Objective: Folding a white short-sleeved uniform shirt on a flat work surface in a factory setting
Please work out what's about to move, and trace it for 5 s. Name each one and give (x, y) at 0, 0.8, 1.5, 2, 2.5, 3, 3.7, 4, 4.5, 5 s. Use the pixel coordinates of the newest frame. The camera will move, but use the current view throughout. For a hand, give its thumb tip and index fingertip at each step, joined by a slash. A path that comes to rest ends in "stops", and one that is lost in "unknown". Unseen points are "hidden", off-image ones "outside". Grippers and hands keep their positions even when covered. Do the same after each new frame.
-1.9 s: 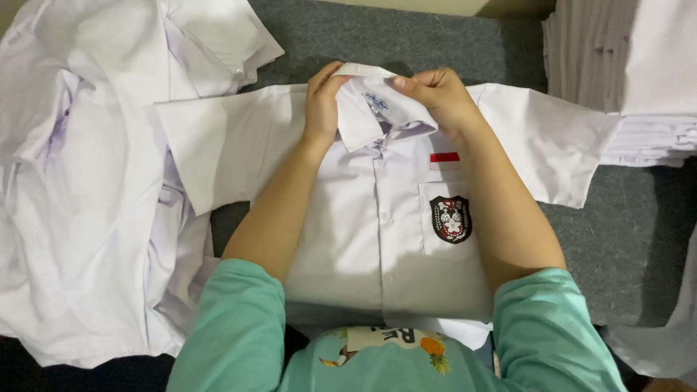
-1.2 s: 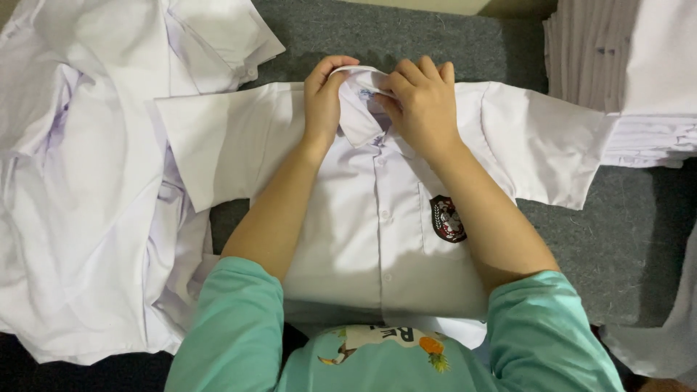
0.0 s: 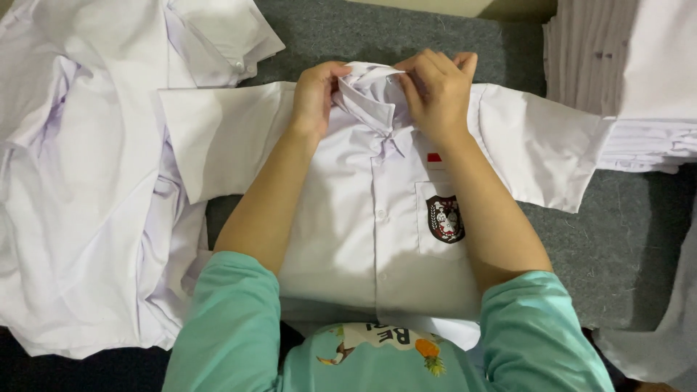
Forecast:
left hand: (345, 70)/(344, 75) (350, 66)/(356, 67) (378, 83)/(354, 60) (361, 79)/(363, 53) (337, 93)/(359, 80) (332, 83)/(351, 71) (360, 75)/(370, 71) (349, 70)/(342, 85) (341, 71)/(358, 75) (355, 69)/(366, 79)
right hand: (403, 69)/(401, 76) (417, 57)/(413, 62) (412, 62)/(414, 66) (411, 61)/(419, 45) (360, 111)/(374, 107) (357, 126)/(367, 119) (358, 117)/(370, 122) (358, 124)/(368, 132) (352, 113)/(364, 120) (357, 107)/(373, 124)

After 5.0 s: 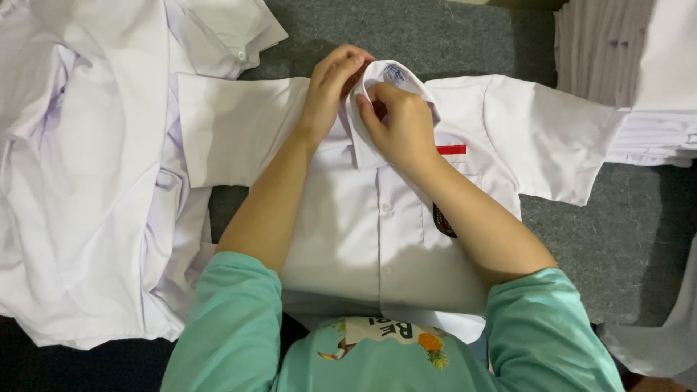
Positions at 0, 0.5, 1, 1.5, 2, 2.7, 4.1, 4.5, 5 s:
left hand: (361, 58)/(373, 69) (362, 80)/(376, 74) (350, 71)/(360, 52) (346, 65)/(351, 40) (342, 82)/(336, 99) (325, 40)/(323, 43) (399, 78)/(395, 57) (371, 47)/(369, 48) (378, 61)/(386, 27)
right hand: (362, 98)/(379, 116) (412, 51)/(424, 88) (418, 65)/(434, 92) (431, 50)/(436, 81) (450, 84)/(432, 87) (466, 47)/(470, 57) (428, 57)/(439, 39) (430, 54)/(422, 51) (433, 48)/(424, 33)

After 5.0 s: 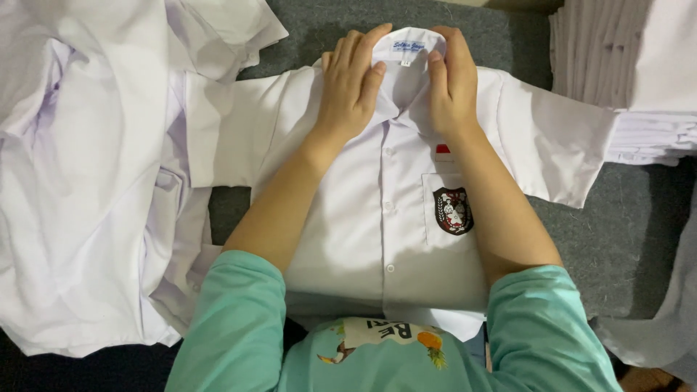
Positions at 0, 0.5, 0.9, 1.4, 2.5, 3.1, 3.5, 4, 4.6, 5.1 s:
left hand: (382, 63)/(389, 29) (352, 47)/(364, 60) (360, 51)/(365, 58) (362, 42)/(371, 44) (334, 61)/(343, 55) (373, 79)/(365, 40) (377, 92)/(368, 48) (376, 86)/(371, 50) (376, 87)/(371, 58) (378, 93)/(361, 43)
right hand: (438, 50)/(428, 35) (445, 56)/(427, 51) (438, 47)/(431, 54) (441, 38)/(439, 47) (448, 71)/(449, 78) (412, 68)/(429, 41) (403, 74)/(421, 41) (389, 82)/(417, 38) (381, 86)/(414, 49) (394, 70)/(418, 43)

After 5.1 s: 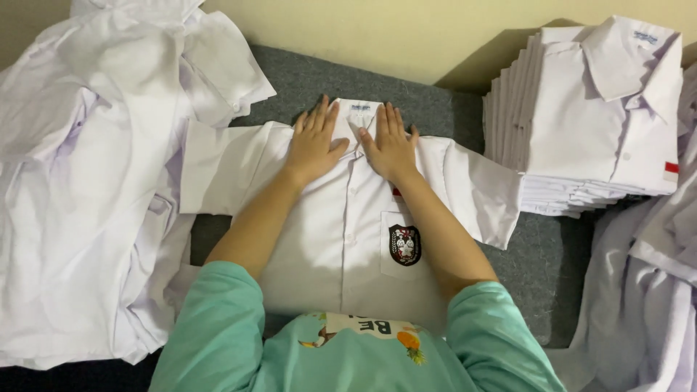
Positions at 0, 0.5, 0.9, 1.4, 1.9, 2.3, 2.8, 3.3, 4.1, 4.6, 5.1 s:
white short-sleeved uniform shirt with badge: (351, 222) (354, 220) (352, 220) (351, 222) (354, 224) (353, 221) (353, 213) (349, 207) stops
left hand: (348, 144)/(336, 105) (304, 109)/(297, 109) (283, 104)/(272, 107) (316, 113)/(312, 101) (347, 144)/(341, 116) (335, 98)/(333, 96) (337, 91)/(338, 92) (334, 88)/(336, 94) (334, 89)/(340, 89) (334, 93)/(339, 91) (338, 94)/(341, 95)
right hand: (359, 128)/(381, 109) (413, 133)/(423, 136) (438, 130)/(453, 147) (440, 122)/(445, 122) (368, 145)/(381, 118) (393, 109)/(390, 108) (394, 98)/(391, 99) (391, 96)/(386, 100) (340, 91)/(335, 88) stops

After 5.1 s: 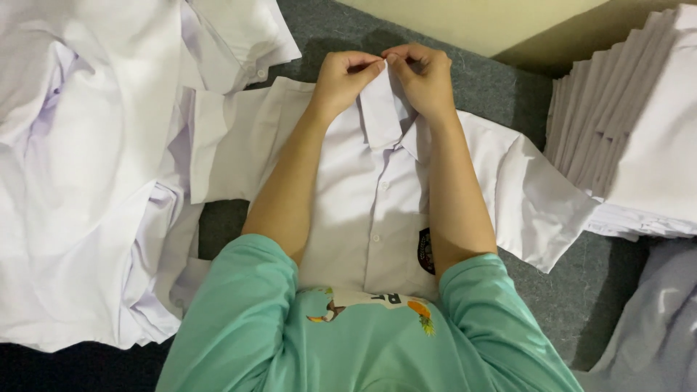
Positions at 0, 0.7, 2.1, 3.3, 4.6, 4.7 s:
left hand: (384, 65)/(387, 64) (383, 59)/(386, 62) (382, 62)/(384, 59) (360, 72)/(359, 85) (419, 125)/(417, 80) (423, 114)/(421, 80)
right hand: (392, 56)/(383, 56) (439, 74)/(437, 68) (452, 64)/(448, 80) (390, 64)/(395, 64) (446, 26)/(437, 32) (459, 43)/(452, 53)

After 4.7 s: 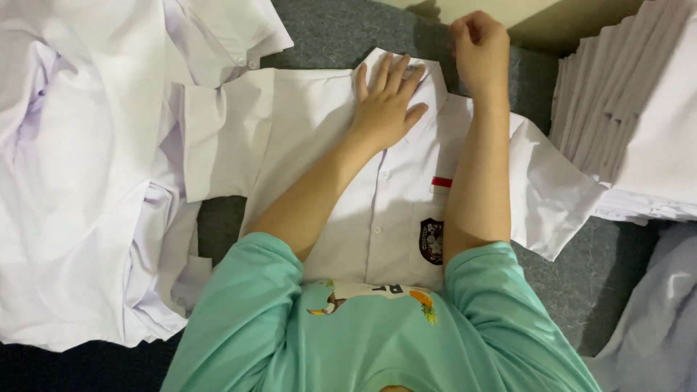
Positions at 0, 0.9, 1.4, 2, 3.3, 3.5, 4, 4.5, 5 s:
white short-sleeved uniform shirt with badge: (380, 194) (384, 192) (386, 195) (389, 200) (379, 205) (379, 204) (377, 235) (375, 237) (373, 231)
left hand: (425, 103)/(421, 68) (424, 97)/(426, 66) (472, 157)/(464, 117) (463, 154)/(465, 118) (524, 234)/(530, 191) (447, 238)/(452, 183) (277, 178)/(270, 169) (176, 136)/(158, 123) (187, 138)/(171, 111)
right hand: (460, 27)/(453, 38) (458, 63)/(465, 55) (462, 160)/(483, 124) (504, 210)/(528, 185) (586, 224)/(585, 235) (602, 235)/(605, 237) (484, 257)/(492, 241) (301, 224)/(297, 203) (248, 211)/(240, 171)

